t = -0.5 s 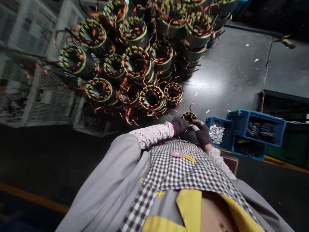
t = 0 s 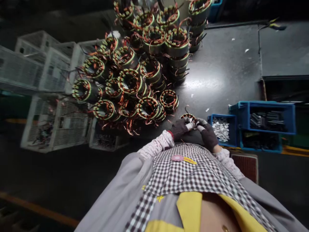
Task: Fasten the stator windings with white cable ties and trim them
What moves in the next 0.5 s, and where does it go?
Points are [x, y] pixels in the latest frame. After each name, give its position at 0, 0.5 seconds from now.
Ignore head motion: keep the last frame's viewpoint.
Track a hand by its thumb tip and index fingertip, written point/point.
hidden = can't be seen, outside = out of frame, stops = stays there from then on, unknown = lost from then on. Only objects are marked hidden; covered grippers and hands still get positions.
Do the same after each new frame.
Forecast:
left hand: [197, 124]/[195, 124] [217, 127]/[220, 126]
right hand: [196, 126]/[193, 120] [234, 135]/[232, 127]

